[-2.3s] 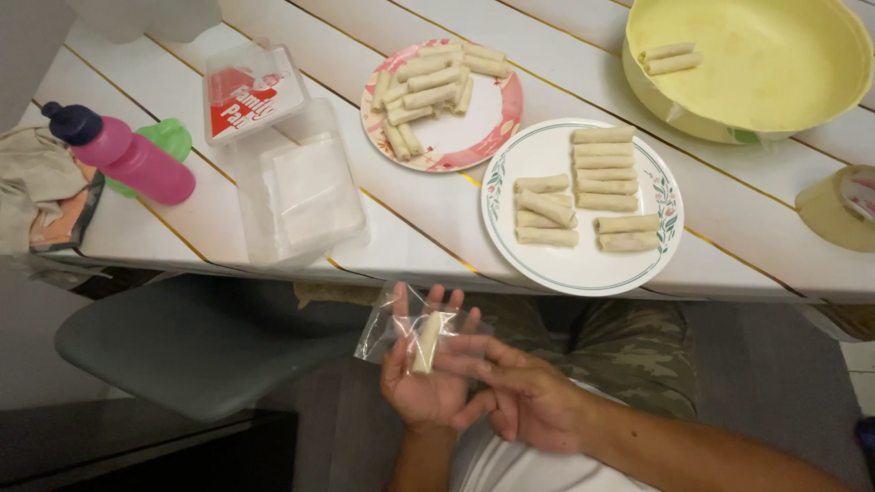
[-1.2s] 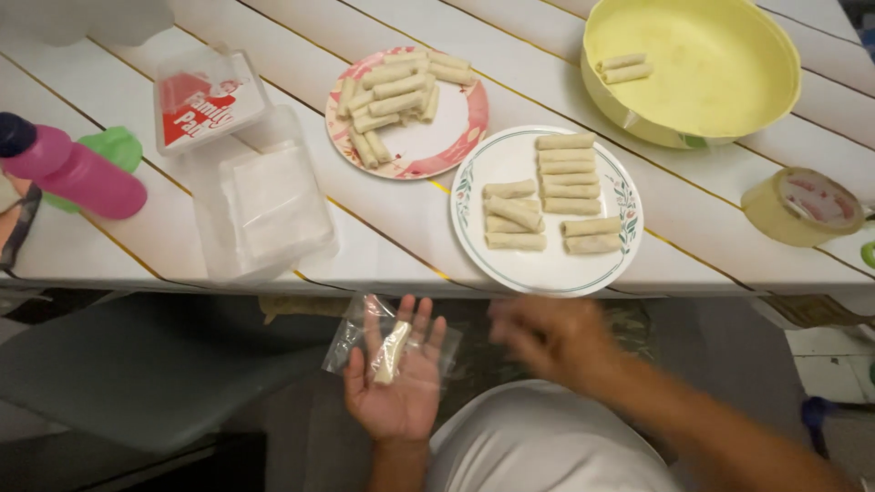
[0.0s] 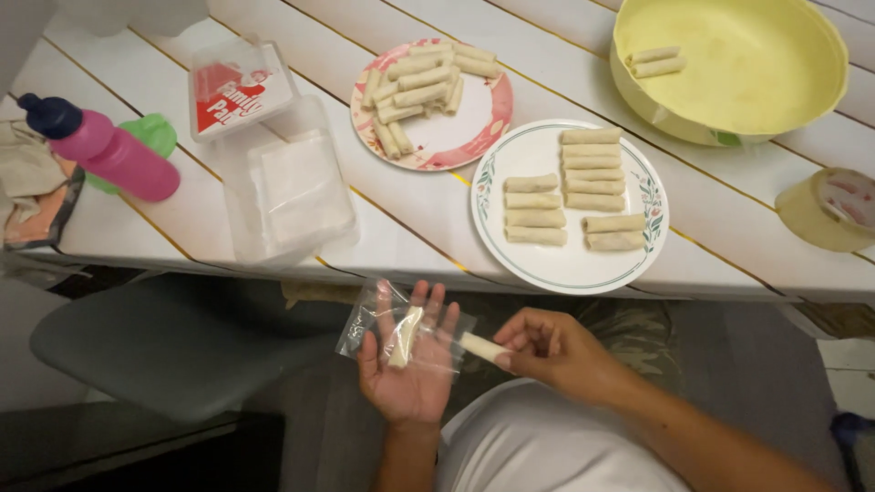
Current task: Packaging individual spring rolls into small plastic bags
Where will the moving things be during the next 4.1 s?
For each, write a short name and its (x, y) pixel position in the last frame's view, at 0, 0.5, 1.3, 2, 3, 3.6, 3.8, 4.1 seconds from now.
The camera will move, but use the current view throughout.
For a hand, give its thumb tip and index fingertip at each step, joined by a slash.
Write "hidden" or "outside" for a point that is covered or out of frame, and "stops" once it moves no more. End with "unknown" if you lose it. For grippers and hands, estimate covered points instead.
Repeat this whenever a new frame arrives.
pale spring roll: (485, 350) (460, 331) (423, 337) (429, 340) (419, 345) (410, 347) stops
left hand: (369, 333)/(382, 283) (377, 338)/(378, 286) (377, 335)/(386, 287) (370, 328)/(419, 287) (365, 341)/(412, 298) (364, 337)/(399, 297) stops
right hand: (498, 359)/(498, 345) (468, 337)/(484, 338) (442, 372)/(429, 338) (446, 387)/(433, 351) (448, 377)/(443, 383) (466, 387)/(459, 374) (530, 305)/(539, 286) (549, 253)/(545, 223)

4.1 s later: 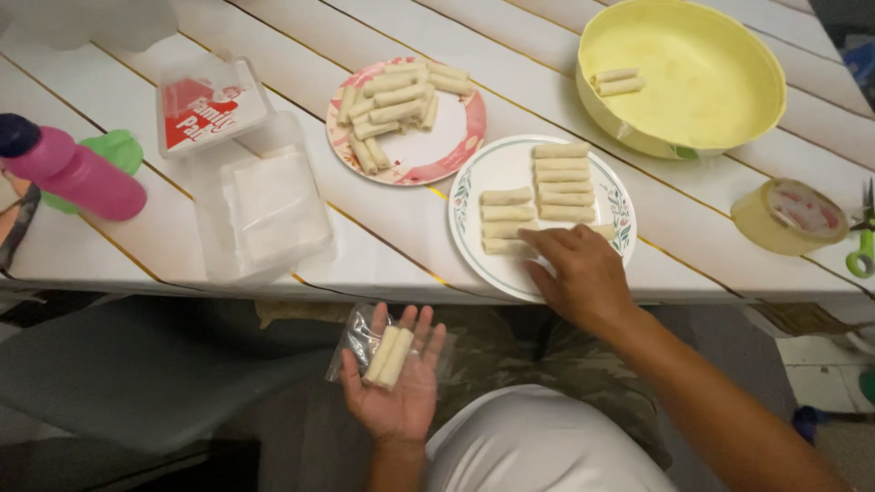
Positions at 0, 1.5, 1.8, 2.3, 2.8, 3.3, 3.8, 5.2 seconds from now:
pale spring roll: (380, 354) (376, 350) (382, 350) (392, 350) (389, 349) (389, 350) (395, 349) (402, 348)
pale spring roll: (395, 358) (391, 352) (397, 353) (407, 353) (404, 352) (404, 353) (410, 352) (419, 354)
pale spring roll: (510, 247) (515, 297) (488, 371) (452, 364) (425, 354) (419, 356) (427, 356) (438, 360)
left hand: (345, 352)/(382, 308) (339, 349)/(376, 301) (343, 350)/(380, 302) (357, 350)/(386, 300) (354, 352)/(380, 303) (352, 352)/(380, 303) (360, 350)/(387, 302) (366, 345)/(395, 301)
right hand: (527, 260)/(522, 231) (524, 299)/(518, 305) (493, 375)/(497, 382) (458, 366)/(462, 367) (442, 368)/(433, 366) (435, 374)/(424, 370) (438, 362)/(432, 361) (442, 359)/(452, 372)

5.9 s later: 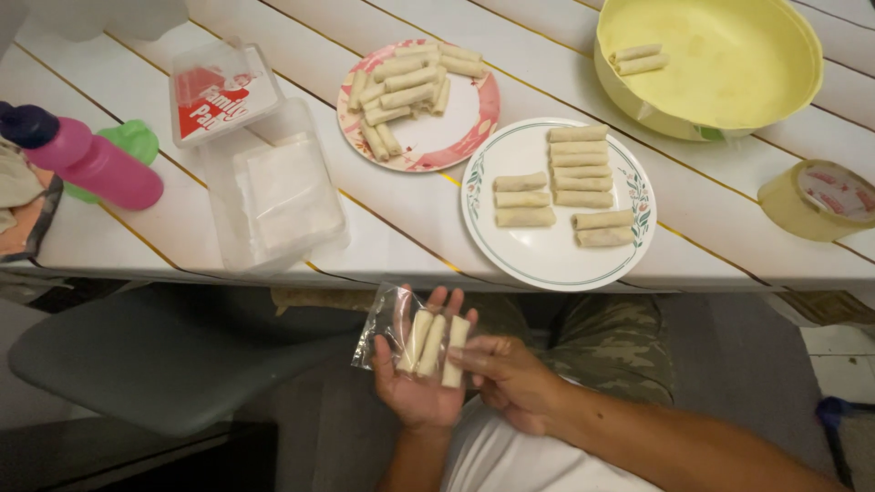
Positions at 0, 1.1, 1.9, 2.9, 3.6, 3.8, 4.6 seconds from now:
pale spring roll: (414, 342) (408, 343) (408, 341) (394, 338) stops
pale spring roll: (432, 346) (423, 348) (424, 347) (410, 342) stops
pale spring roll: (455, 351) (607, 276) (603, 256) stops
pale spring roll: (520, 182) (520, 182) (520, 182) (514, 178) (495, 362) (479, 356) (431, 350)
left hand: (377, 338)/(405, 291) (370, 339)/(403, 293) (372, 337)/(404, 294) (357, 333)/(391, 290) (356, 341)/(389, 290) stops
right hand: (451, 351)/(457, 361) (603, 284)/(639, 286) (590, 215)/(590, 203) (542, 179)/(526, 172) (508, 376)/(499, 369) (486, 369)/(481, 363) (456, 365)/(441, 365)

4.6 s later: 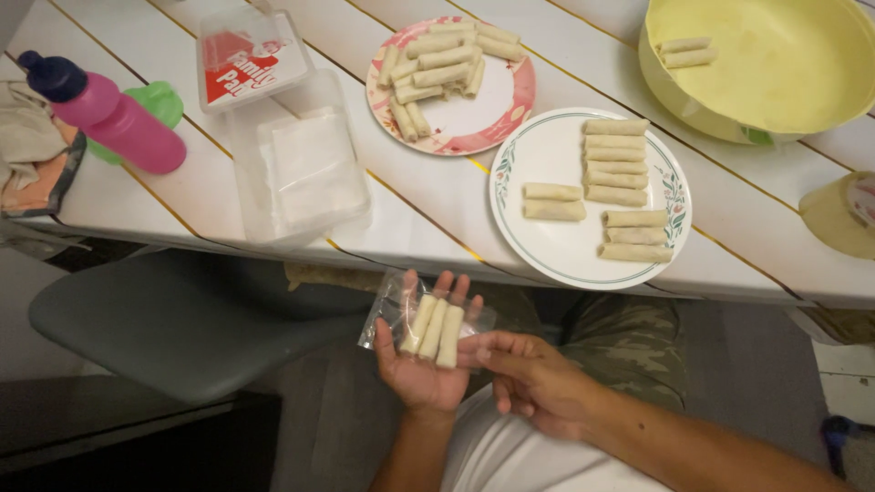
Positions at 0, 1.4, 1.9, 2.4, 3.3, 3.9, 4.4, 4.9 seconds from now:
small clear plastic bag: (425, 325) (477, 313) (481, 326) stops
pale spring roll: (417, 324) (467, 315) (474, 334) (466, 341) (459, 341) stops
pale spring roll: (433, 329) (481, 314) (487, 327) (479, 333) (470, 334) stops
pale spring roll: (450, 336) (495, 315) (500, 322) (493, 327) (484, 324) stops
pale spring roll: (554, 210) (554, 210) (554, 210) (554, 210) (546, 212) (551, 220) (547, 294) (539, 294)
left hand: (378, 322)/(411, 275) (413, 317)/(461, 298) (418, 324)/(490, 301) (413, 329)/(478, 298) (410, 332)/(467, 296) stops
right hand: (475, 353)/(458, 351) (515, 318)/(533, 335) (523, 325)/(531, 342) (511, 338)/(517, 344) (567, 218)/(550, 198) (560, 231)/(557, 207) (552, 304)/(553, 292) (544, 304)/(549, 288)

